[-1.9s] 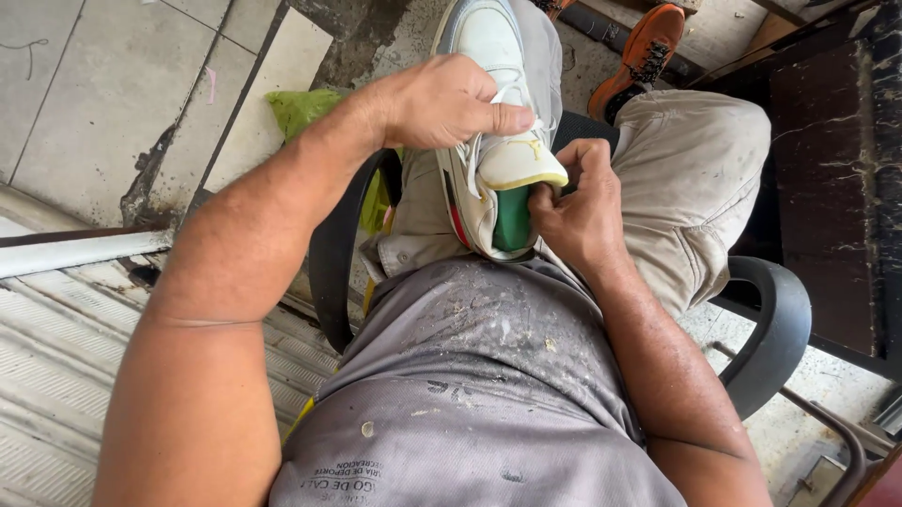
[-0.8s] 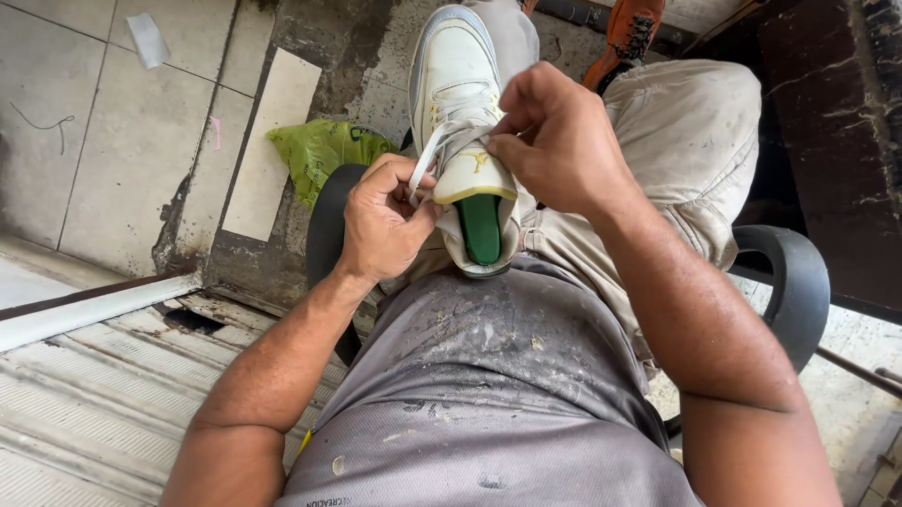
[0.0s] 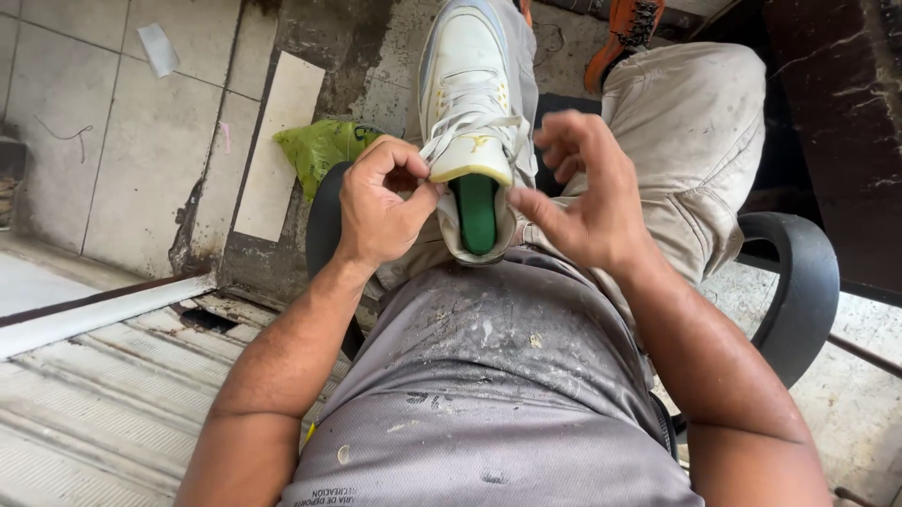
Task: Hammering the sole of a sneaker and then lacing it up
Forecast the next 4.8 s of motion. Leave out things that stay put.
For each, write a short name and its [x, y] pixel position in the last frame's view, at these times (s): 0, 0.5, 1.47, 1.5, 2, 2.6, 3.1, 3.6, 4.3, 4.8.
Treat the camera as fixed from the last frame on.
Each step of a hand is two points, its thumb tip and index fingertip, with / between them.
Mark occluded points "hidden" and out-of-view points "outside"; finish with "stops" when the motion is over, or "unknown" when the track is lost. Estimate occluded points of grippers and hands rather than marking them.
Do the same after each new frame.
white sneaker with green insole: [472, 130] [476, 126] [441, 139] [436, 141] [447, 144] [472, 138] [471, 131] [460, 144] [464, 130] [471, 129]
white shoelace: [472, 118] [488, 136] [455, 182] [451, 184] [421, 200] [430, 141] [430, 141] [430, 141] [482, 122] [469, 133]
left hand: [436, 184]/[423, 175] [465, 167]/[460, 130] [419, 158]/[401, 150] [401, 163]/[380, 147] [318, 175]/[327, 166] [494, 206]/[446, 145] [439, 173]/[433, 108] [413, 198]/[399, 159] [434, 197]/[414, 144] [455, 192]/[427, 144]
right hand: [512, 195]/[541, 146] [557, 182]/[564, 109] [592, 256]/[605, 237] [600, 259]/[608, 237] [499, 406]/[496, 400] [556, 217]/[581, 185] [513, 169]/[526, 144] [521, 192]/[536, 165] [515, 123]/[555, 95] [582, 161]/[571, 121]

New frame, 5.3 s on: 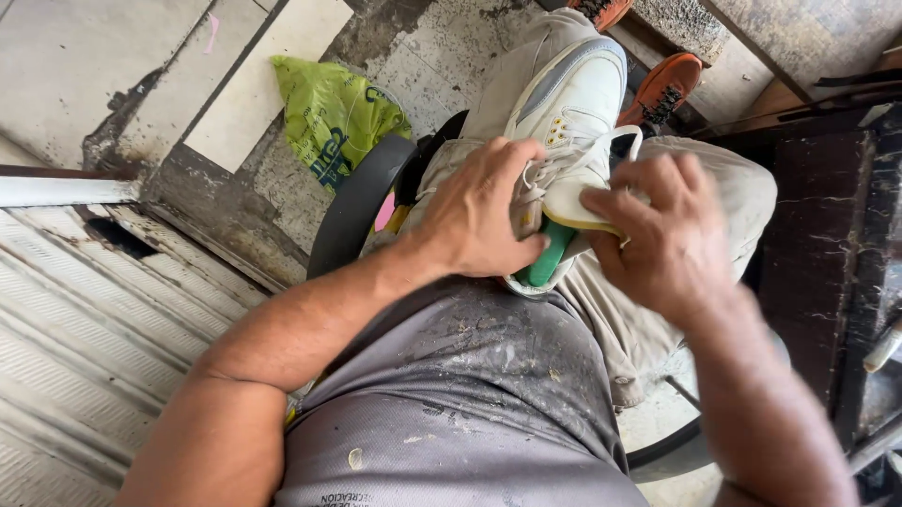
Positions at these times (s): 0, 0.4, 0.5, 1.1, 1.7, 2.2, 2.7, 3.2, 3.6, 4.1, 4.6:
white shoelace: [578, 144] [555, 164] [554, 166] [548, 167] [569, 130] [567, 152] [576, 151] [581, 148] [604, 165] [577, 146] [618, 173]
left hand: [535, 220]/[538, 158] [519, 187]/[516, 195] [527, 167]/[530, 175] [548, 147]/[551, 124] [569, 123]/[572, 78] [512, 127]/[541, 99] [539, 227]/[558, 134] [508, 194]/[538, 154] [513, 201]/[539, 153] [516, 202]/[540, 160] [509, 211]/[545, 160]
right hand: [585, 226]/[586, 192] [576, 218]/[581, 217] [571, 220]/[579, 217] [589, 219]/[576, 218] [580, 216]/[577, 213] [592, 223]/[585, 212] [580, 230]/[631, 173] [601, 219]/[638, 180] [602, 291]/[605, 250] [629, 208]/[660, 168] [662, 235]/[688, 203]

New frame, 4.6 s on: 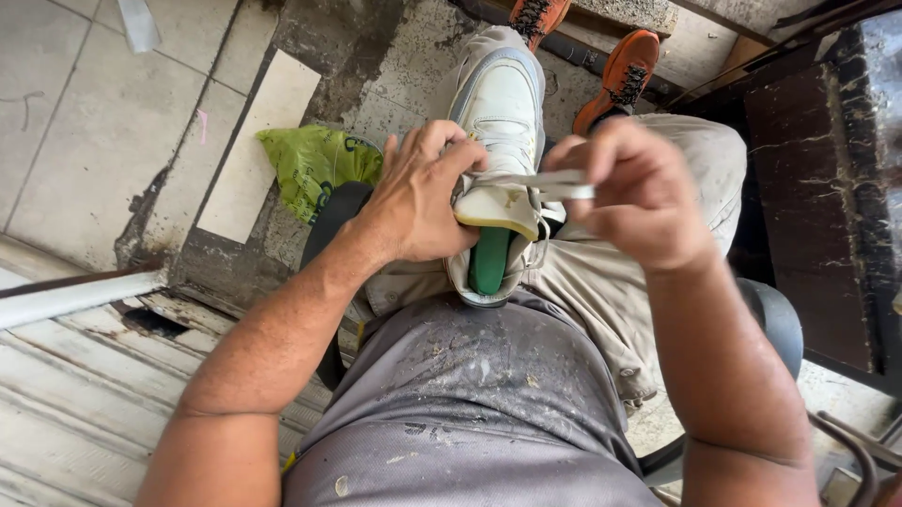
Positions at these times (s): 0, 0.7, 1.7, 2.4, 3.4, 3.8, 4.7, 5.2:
white shoelace: [519, 177] [503, 176] [493, 176] [485, 169] [497, 158] [500, 165] [508, 176] [505, 163]
left hand: [457, 231]/[477, 176] [462, 203]/[467, 216] [506, 138]/[474, 140] [465, 143]/[457, 120] [444, 184]/[466, 137] [461, 186]/[477, 166] [465, 187]/[487, 171] [489, 195]/[473, 187]
right hand: [578, 226]/[587, 191] [536, 185]/[533, 152] [540, 184]/[553, 174] [552, 196]/[570, 181] [543, 186]/[541, 144] [544, 191]/[523, 158] [532, 198]/[500, 156] [533, 194]/[514, 152]

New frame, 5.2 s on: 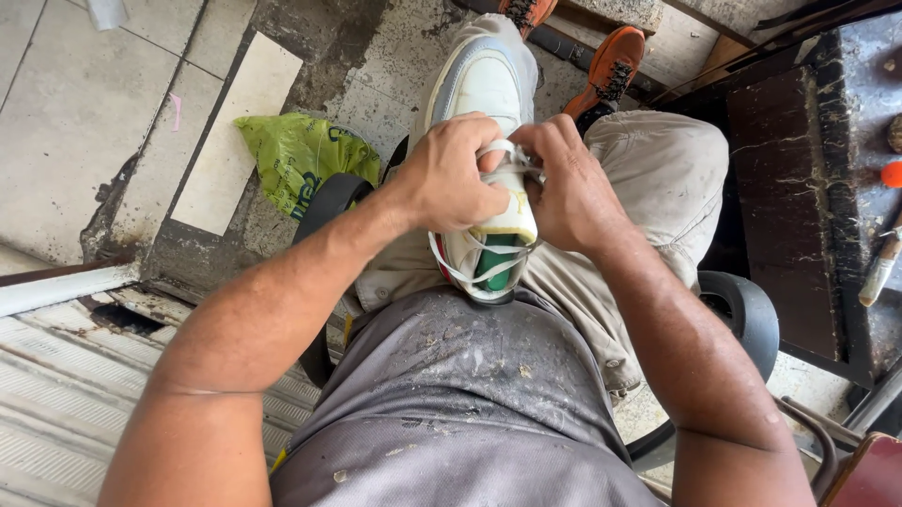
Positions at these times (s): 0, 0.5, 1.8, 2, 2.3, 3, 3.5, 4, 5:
white shoelace: [505, 155] [496, 156] [508, 158] [511, 149] [508, 153] [510, 160] [509, 156] [517, 160] [521, 169]
left hand: [489, 187]/[474, 178] [474, 181]/[485, 134] [474, 188]/[481, 135] [458, 170]/[487, 126] [465, 174]/[485, 135] [463, 151]/[485, 161] [491, 139]/[503, 109] [489, 147]/[497, 113] [495, 159]/[497, 136]
right hand: [530, 186]/[514, 144] [532, 185]/[537, 175] [540, 185]/[539, 141] [553, 175]/[534, 137] [554, 178]/[520, 127] [538, 180]/[540, 174] [544, 146]/[552, 95] [549, 148]/[543, 106] [540, 161]/[541, 141]

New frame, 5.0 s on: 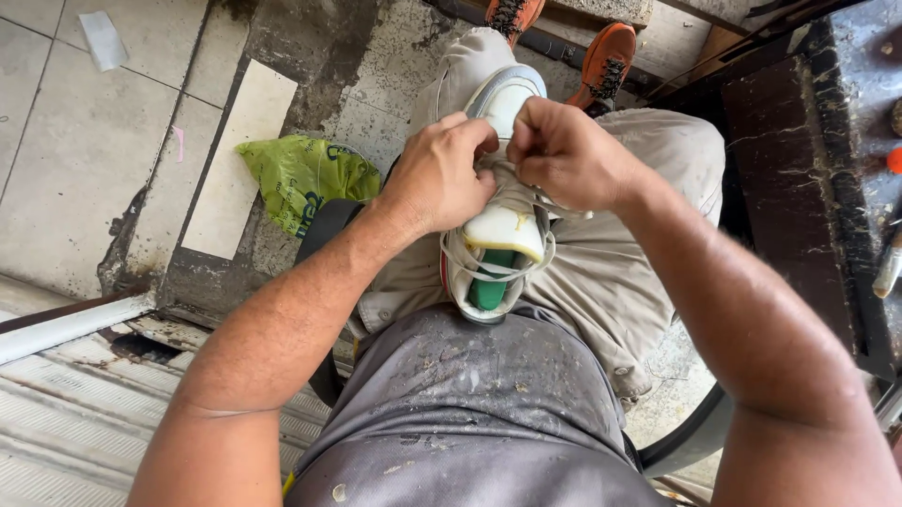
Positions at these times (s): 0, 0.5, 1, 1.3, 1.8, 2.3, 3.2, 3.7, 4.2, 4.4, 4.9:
white shoelace: [510, 183] [513, 166] [521, 163] [527, 162] [515, 170] [503, 161] [491, 171] [489, 174] [493, 169] [492, 166] [489, 174]
left hand: [484, 174]/[485, 151] [480, 166]/[483, 139] [486, 152]/[504, 124] [500, 146]/[521, 127] [498, 145]/[525, 131] [485, 177]/[499, 132] [459, 187]/[465, 161] [460, 180]/[466, 163] [443, 172]/[462, 142] [445, 169]/[457, 140] [436, 181]/[441, 150]
right hand: [529, 173]/[527, 155] [535, 149]/[540, 134] [530, 162]/[574, 102] [531, 172]/[561, 123] [521, 167]/[535, 131] [548, 182]/[545, 149] [535, 179]/[544, 158] [536, 176]/[538, 163] [545, 175]/[547, 146] [538, 176]/[561, 159] [550, 204]/[561, 181]

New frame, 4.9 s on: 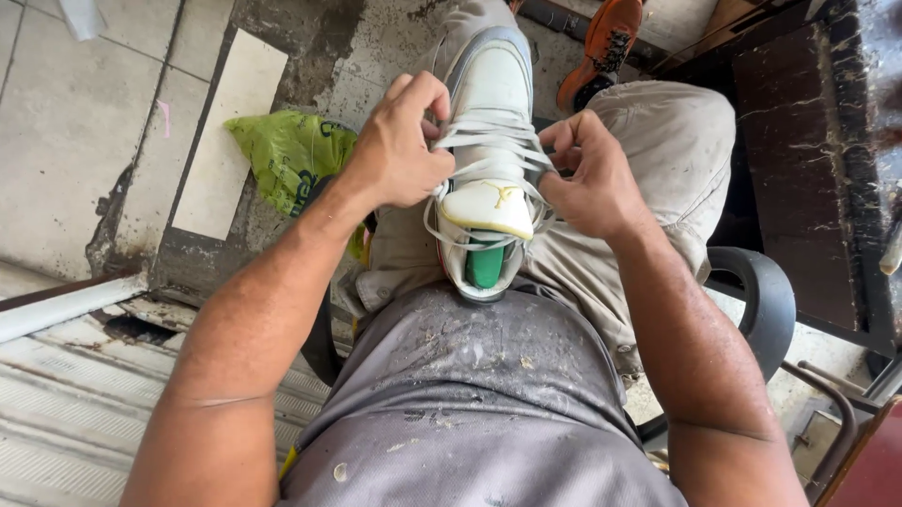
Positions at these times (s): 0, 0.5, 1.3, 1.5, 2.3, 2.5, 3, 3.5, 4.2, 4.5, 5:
white shoelace: [490, 146] [500, 134] [498, 138] [498, 138] [498, 138] [498, 138] [493, 152] [497, 150] [496, 173] [505, 175] [488, 156]
left hand: [434, 155]/[440, 121] [449, 145]/[462, 87] [511, 228]/[507, 130] [503, 115]/[489, 98] [546, 199]/[487, 90] [491, 206]/[457, 99] [426, 195]/[450, 153] [440, 191]/[438, 189] [433, 163]/[475, 159] [475, 203]/[462, 191] [462, 230]/[466, 124]
right hand: [552, 179]/[564, 155] [552, 156]/[554, 122] [520, 160]/[530, 142] [504, 82]/[517, 81] [506, 229]/[557, 199] [526, 216]/[563, 190] [555, 221]/[570, 169] [550, 221]/[525, 133] [529, 195]/[537, 190] [529, 205]/[525, 105] [550, 124]/[534, 94]

